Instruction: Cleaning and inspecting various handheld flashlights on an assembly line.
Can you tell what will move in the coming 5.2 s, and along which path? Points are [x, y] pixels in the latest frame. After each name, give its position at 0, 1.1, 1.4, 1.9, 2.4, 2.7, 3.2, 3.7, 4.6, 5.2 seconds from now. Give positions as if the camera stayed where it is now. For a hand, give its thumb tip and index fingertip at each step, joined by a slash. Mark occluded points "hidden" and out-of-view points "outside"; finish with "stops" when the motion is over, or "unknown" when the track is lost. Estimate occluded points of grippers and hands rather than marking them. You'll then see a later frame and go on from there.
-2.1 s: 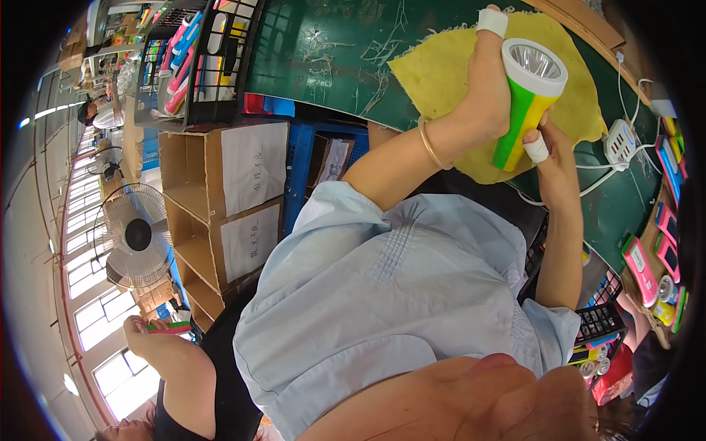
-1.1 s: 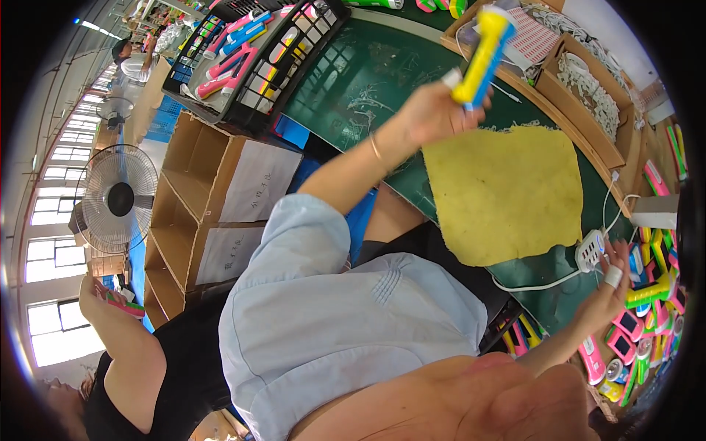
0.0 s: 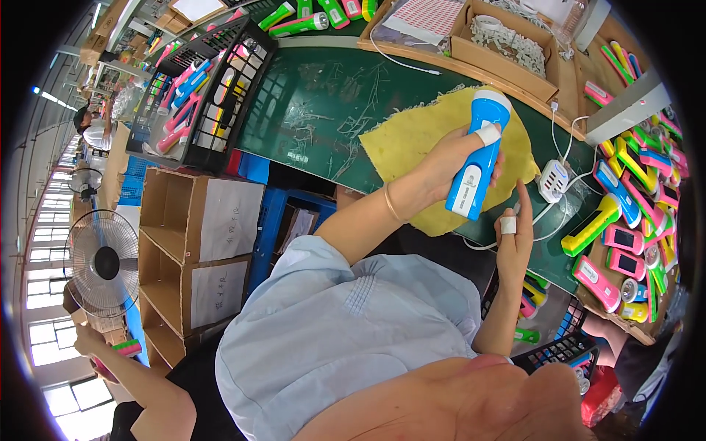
blue and yellow flashlight: [480, 154] [466, 155] [453, 159] [436, 168] [444, 168] [449, 170] [447, 160] [181, 85] hidden hidden
green and pink flashlight: hidden hidden hidden hidden hidden hidden hidden hidden [347, 19] [447, 168]
white charging cable: [481, 247] [478, 246] [544, 210] [518, 225] [478, 245] [478, 244] [474, 244] [488, 248] [483, 248] [515, 230]
left hand: [491, 125]/[497, 143] [475, 122]/[480, 129] [448, 119]/[474, 139] [392, 125]/[462, 133] [460, 160]/[460, 142] [463, 187]/[446, 130] [460, 180]/[443, 129] [195, 66]/[210, 60] [335, 11]/outside [464, 152]/[470, 147]
right hand: [508, 211]/[513, 187] [489, 189]/[491, 181] [465, 231]/[464, 213] [431, 221]/[459, 195] [486, 207]/[477, 204] [492, 195]/[481, 201] [466, 171]/[467, 170] [515, 195]/[516, 171] [486, 186]/[475, 178] [463, 212]/[464, 193]

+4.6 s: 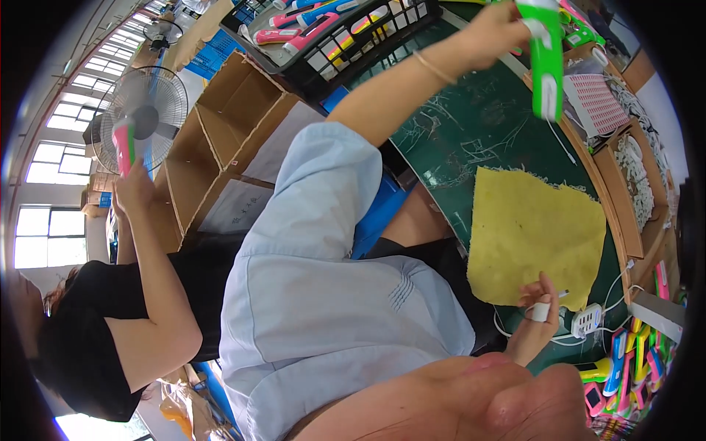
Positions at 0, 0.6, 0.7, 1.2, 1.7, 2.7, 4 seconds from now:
green and pink flashlight: [545, 57] [532, 257] [543, 254] [550, 260] [562, 216] [543, 266] [521, 295]
white charging cable: [504, 332] [536, 333] [541, 335] [493, 319] [503, 328] [499, 327] [495, 322]
left hand: [544, 43]/[540, 21] [555, 259]/[559, 254] [568, 253]/[566, 251] [575, 251]/[578, 251] [582, 229]/[582, 187] [575, 260]/[570, 250] [505, 315]/[541, 276]
right hand: [545, 292]/[541, 275] [514, 298]/[525, 281] [526, 305]/[532, 292] [534, 319]/[548, 301] [548, 314]/[546, 307] [541, 305]/[546, 297] [524, 317]/[524, 308]

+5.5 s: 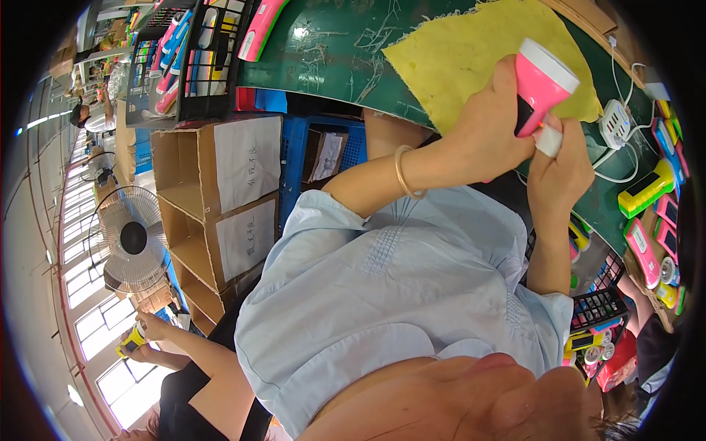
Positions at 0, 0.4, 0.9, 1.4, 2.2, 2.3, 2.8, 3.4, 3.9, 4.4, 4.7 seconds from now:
green and pink flashlight: [534, 101] [504, 87] [505, 98] [505, 92] hidden hidden hidden hidden hidden hidden hidden
green and pink flashlight: hidden hidden hidden hidden outside outside [522, 110] [532, 81] [532, 88] [503, 13] [505, 26]
white charging cable: [523, 180] [533, 186] [582, 176] [583, 173] [583, 173] [583, 173] [583, 173] [583, 180] [582, 182] [537, 187] [536, 190]
left hand: [542, 135]/[513, 62] [520, 61]/[518, 53] [453, 14]/[512, 50] [459, 9]/[522, 58] outside outside [521, 114]/[524, 78] [550, 44]/[555, 61] [546, 49]/[555, 65] [535, 24]/outside [533, 12]/outside
right hand: [540, 119]/[549, 122] [546, 132]/[541, 101] [514, 115]/[516, 96] [512, 103]/[499, 109] unknown

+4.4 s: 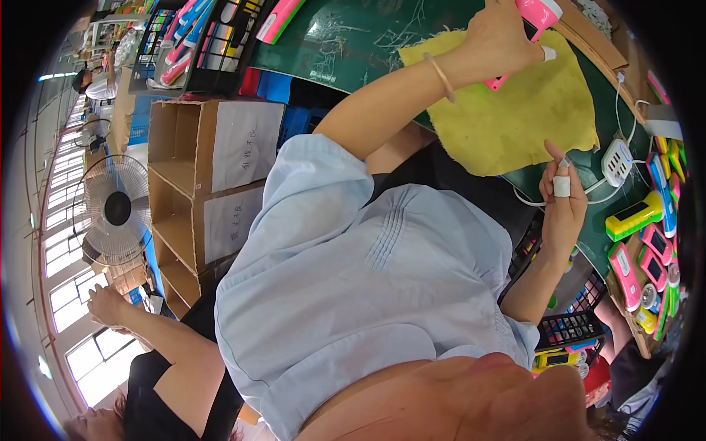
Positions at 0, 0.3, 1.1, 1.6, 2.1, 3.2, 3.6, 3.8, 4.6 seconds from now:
green and pink flashlight: [521, 39] [520, 50] [526, 98] [526, 177] [525, 150] [523, 133] [521, 132] [527, 124] [520, 108]
white charging cable: [529, 203] [528, 206] [575, 199] [576, 197] [522, 202] [526, 203] [524, 203] [523, 202] [580, 197]
left hand: [549, 52]/outside [549, 41]/[512, 5] [491, 26]/[534, 60] [513, 202]/[542, 152] [517, 184]/[535, 117] [529, 161]/[533, 99] [527, 157]/[524, 104] [535, 153]/[524, 96] [516, 59]/[539, 78]
right hand: [565, 165]/[548, 151] [559, 157]/[552, 151] [499, 183]/[510, 162] [493, 172]/[513, 149] [548, 178]/[542, 175] [548, 161]/[540, 167] [544, 152]/[542, 163] [547, 136]/[540, 142] [522, 141]/[544, 123]

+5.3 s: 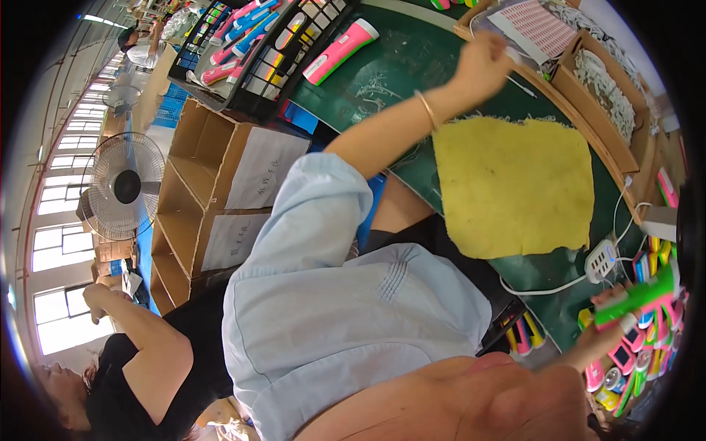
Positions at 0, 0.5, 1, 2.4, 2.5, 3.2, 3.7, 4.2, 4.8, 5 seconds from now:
green and pink flashlight: hidden [450, 0] [556, 222] [541, 133] [533, 152] [537, 206] [521, 202] [513, 232] [517, 229] [518, 223]
white charging cable: [538, 292] [538, 292] [538, 292] [517, 284] [517, 286] [563, 279] [551, 281] [509, 281] stops
left hand: [503, 51]/[495, 42] [436, 2]/[446, 3] [506, 252]/[518, 232] [541, 156]/[537, 142] [547, 155]/[546, 151] [564, 192]/[560, 183] [534, 176]/[543, 182] [509, 265]/[524, 212] [522, 256]/[538, 191] [522, 250]/[529, 200]

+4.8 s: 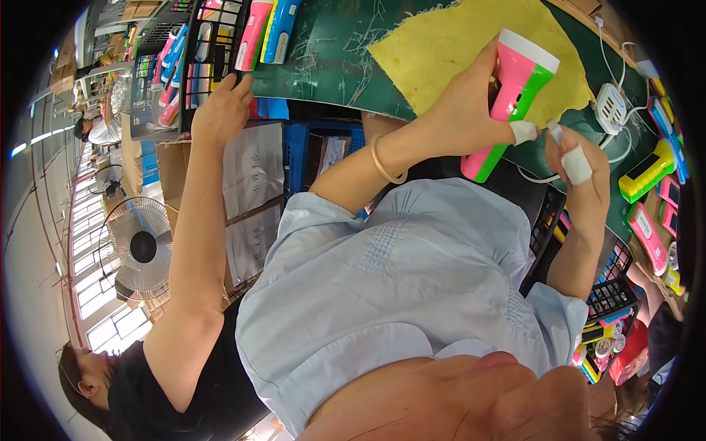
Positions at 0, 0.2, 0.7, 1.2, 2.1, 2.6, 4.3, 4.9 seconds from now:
green and pink flashlight: [509, 107] [508, 101] [510, 92] [492, 75] hidden hidden hidden hidden
pink and green flashlight: hidden hidden hidden hidden hidden [570, 82] [501, 45] [509, 64]
white charging cable: [536, 180] [532, 179] [525, 176] [590, 157] [574, 176] [574, 176] [545, 184] [606, 162]
left hand: [528, 135]/[513, 59] [527, 130]/[508, 72] [524, 116]/[498, 61] [482, 58]/[506, 26] outside [505, 101]/[526, 119] [508, 15]/[513, 17] [515, 43]/[531, 43]
right hand: [562, 145]/[547, 150] [542, 125]/[529, 116] [540, 120]/[532, 114] [504, 135]/[527, 107] unknown

